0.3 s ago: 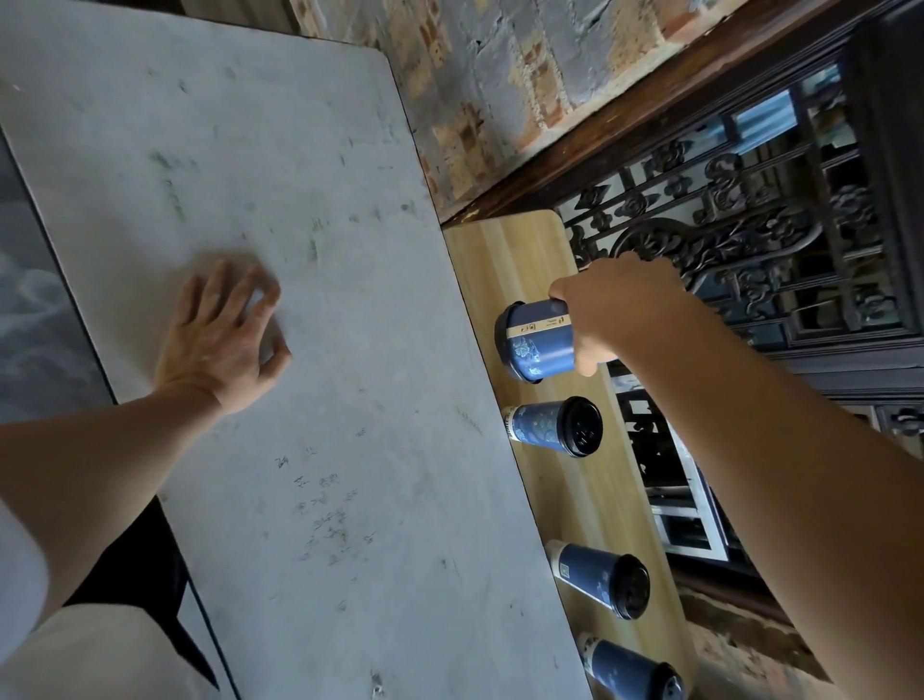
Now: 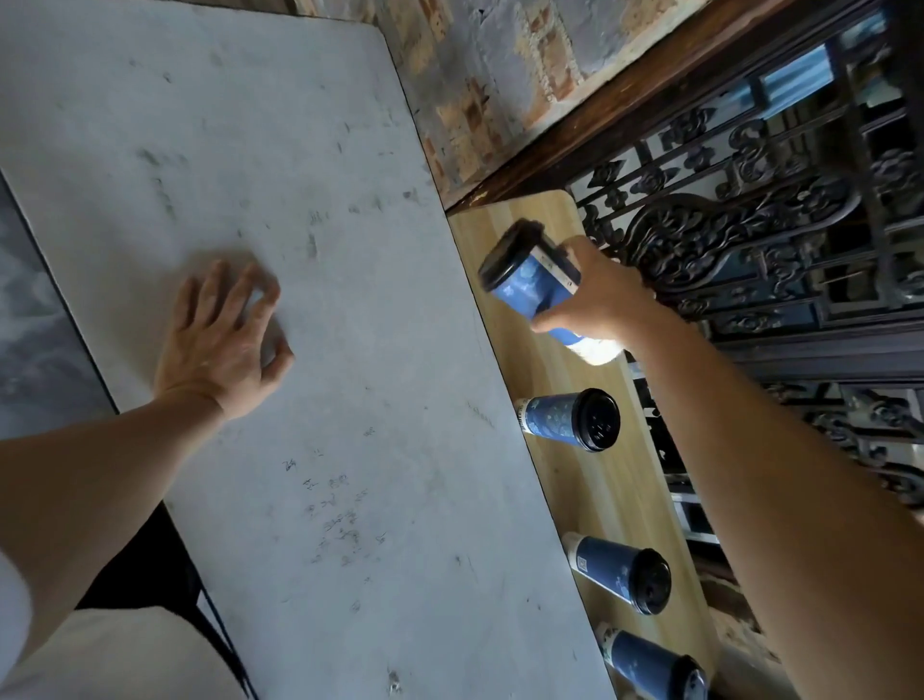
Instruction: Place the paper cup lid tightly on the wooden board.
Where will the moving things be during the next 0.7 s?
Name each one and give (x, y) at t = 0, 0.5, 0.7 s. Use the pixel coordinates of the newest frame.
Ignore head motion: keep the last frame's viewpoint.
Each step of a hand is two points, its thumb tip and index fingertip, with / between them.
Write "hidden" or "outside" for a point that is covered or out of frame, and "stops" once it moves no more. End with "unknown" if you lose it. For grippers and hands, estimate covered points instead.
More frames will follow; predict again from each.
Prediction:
right hand: (527, 332)/(553, 268) (505, 288)/(565, 278) (492, 291)/(542, 291)

